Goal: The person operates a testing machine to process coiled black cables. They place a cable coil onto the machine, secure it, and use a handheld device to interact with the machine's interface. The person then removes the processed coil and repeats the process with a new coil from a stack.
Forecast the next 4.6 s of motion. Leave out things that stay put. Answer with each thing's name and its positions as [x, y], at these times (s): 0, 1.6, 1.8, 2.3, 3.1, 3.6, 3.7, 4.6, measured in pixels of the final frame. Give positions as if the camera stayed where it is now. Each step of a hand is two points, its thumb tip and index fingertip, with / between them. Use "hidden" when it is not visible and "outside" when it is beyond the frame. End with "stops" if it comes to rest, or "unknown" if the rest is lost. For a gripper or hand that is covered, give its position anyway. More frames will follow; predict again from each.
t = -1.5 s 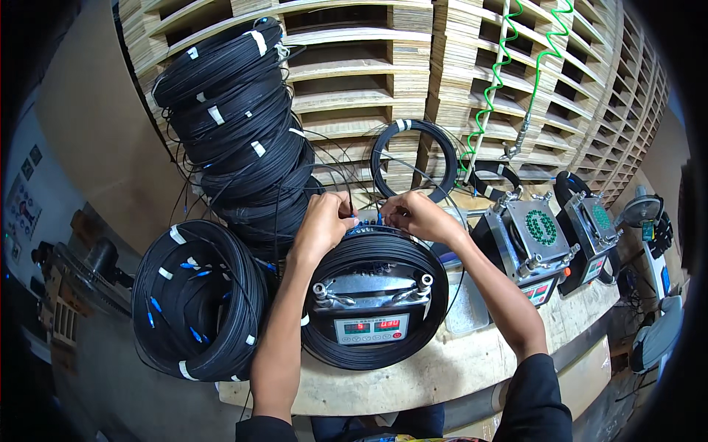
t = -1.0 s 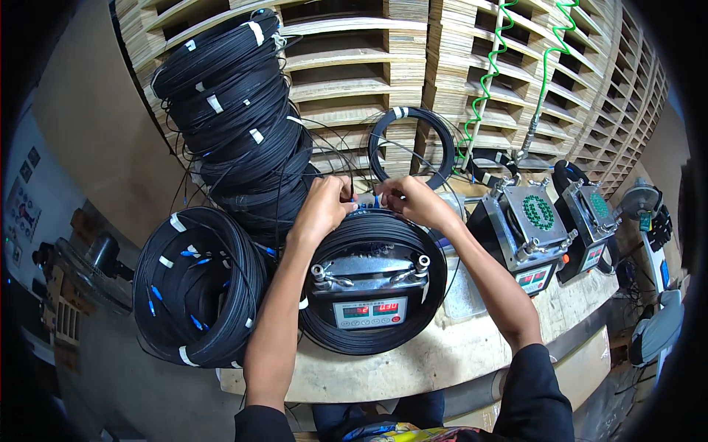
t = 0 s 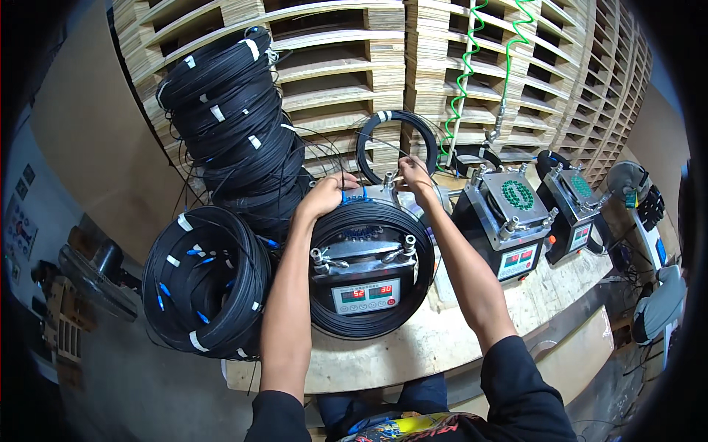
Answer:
left hand: [348, 194]/[367, 188] [344, 192]/[364, 181] [342, 193]/[362, 183] [334, 175]/[350, 164] [314, 171]/[314, 175] [310, 170]/[317, 180] [303, 169]/[313, 175] [341, 220]/[331, 209]
right hand: [410, 164]/[409, 162] [398, 163]/[399, 165] [400, 166]/[397, 176] [397, 163]/[402, 165] [387, 195]/[389, 183] [391, 194]/[395, 185] [391, 195]/[396, 185] [401, 193]/[402, 183]

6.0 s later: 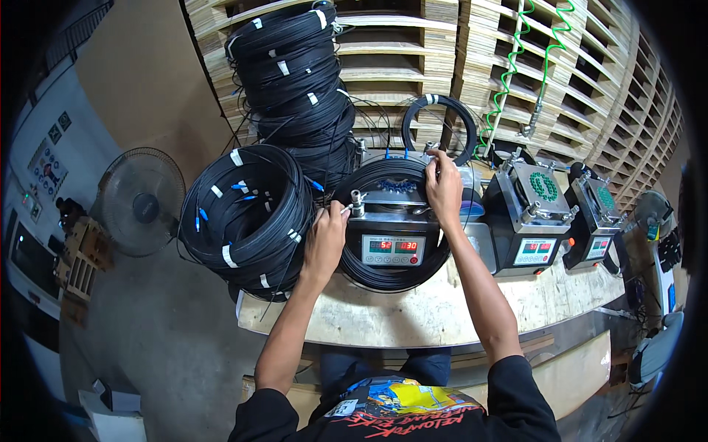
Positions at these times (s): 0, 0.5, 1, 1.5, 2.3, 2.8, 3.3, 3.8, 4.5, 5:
left hand: [346, 215]/[340, 212] [349, 209]/[341, 211] [348, 210]/[342, 212] [346, 209]/[341, 210] [345, 210]/[341, 208] [345, 211]/[342, 209] [345, 209]/[342, 207] [343, 211]/[341, 208] [349, 247]/[334, 229] [341, 237]/[330, 220]
right hand: [433, 162]/[434, 155] [430, 166]/[440, 156] [439, 216]/[449, 196] [452, 216]/[459, 208] [453, 210]/[456, 203] [451, 214]/[461, 211] [409, 259]/[416, 237] [408, 258]/[412, 243] [464, 228]/[466, 215] [447, 229]/[457, 204]

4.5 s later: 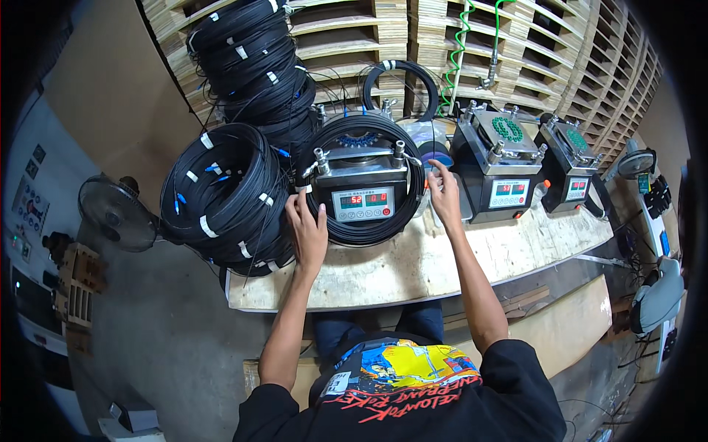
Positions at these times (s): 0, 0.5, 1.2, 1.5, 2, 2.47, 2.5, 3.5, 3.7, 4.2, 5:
metal clamp lever: [321, 112] [321, 112] [321, 112] [321, 112] [321, 112] [321, 112] [321, 112] [317, 108] [319, 117] [324, 122] [326, 126]
left hand: [320, 206]/[304, 190] [312, 199]/[299, 183] [315, 206]/[301, 190] [310, 187]/[300, 174] [311, 193]/[293, 171] [310, 182]/[297, 174] [311, 180]/[299, 173] [316, 100]/[311, 98] [313, 103]/[310, 105] [312, 108]/[312, 115] [310, 111]/[316, 123]
right hand: [432, 176]/[432, 163] [414, 177]/[420, 154] [413, 173]/[418, 146] [420, 170]/[431, 146] [413, 177]/[422, 151] [413, 171]/[423, 151] [413, 170]/[422, 152] [395, 110]/[392, 104] [394, 104]/[394, 101] [394, 100]/[389, 108] [398, 104]/[396, 116]

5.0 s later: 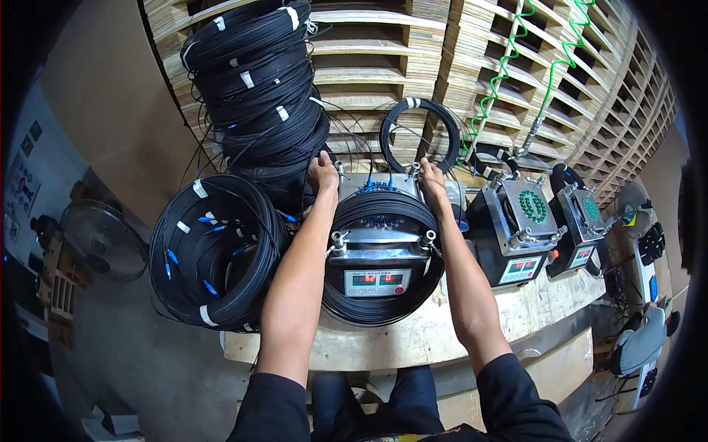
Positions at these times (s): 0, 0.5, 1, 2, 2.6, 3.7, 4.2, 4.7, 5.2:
left hand: [322, 152]/[327, 165] [332, 155]/[321, 155] [355, 159]/[325, 148] [340, 172]/[326, 143] [341, 176]/[330, 150] [350, 175]/[338, 148] [354, 172]/[335, 141] stops
right hand: [420, 156]/[417, 168] [419, 155]/[420, 163] [411, 158]/[424, 161] [415, 175]/[425, 152] [417, 174]/[425, 152] [405, 172]/[407, 162] [410, 172]/[413, 159] [414, 174]/[424, 154] [412, 175]/[424, 143]

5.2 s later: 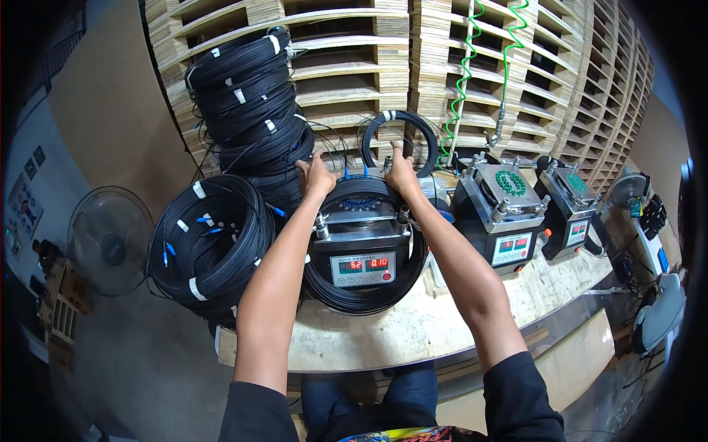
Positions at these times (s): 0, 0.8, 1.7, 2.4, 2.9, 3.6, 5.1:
left hand: [337, 177]/[319, 149] [322, 172]/[313, 156] [317, 172]/[311, 155] [321, 174]/[321, 156] [320, 174]/[322, 156] [320, 169]/[320, 152] [333, 175]/[321, 154]
right hand: [390, 172]/[398, 141] [388, 165]/[399, 153] [394, 170]/[392, 145] [390, 161]/[395, 142] [382, 157]/[391, 142] [387, 163]/[389, 147] [382, 168]/[388, 152]

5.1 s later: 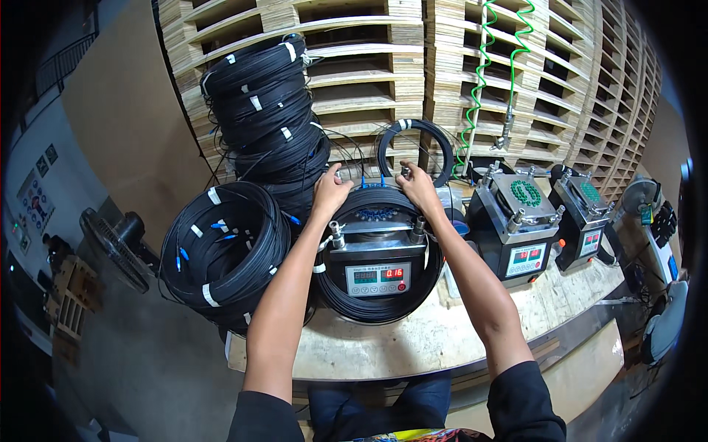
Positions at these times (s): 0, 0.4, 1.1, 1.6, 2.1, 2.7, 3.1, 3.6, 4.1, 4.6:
left hand: [348, 185]/[336, 164] [344, 187]/[335, 164] [347, 185]/[336, 166] [354, 189]/[340, 166] [348, 191]/[338, 168] [339, 192]/[339, 168] [336, 193]/[334, 167] [339, 189]/[329, 164] stops

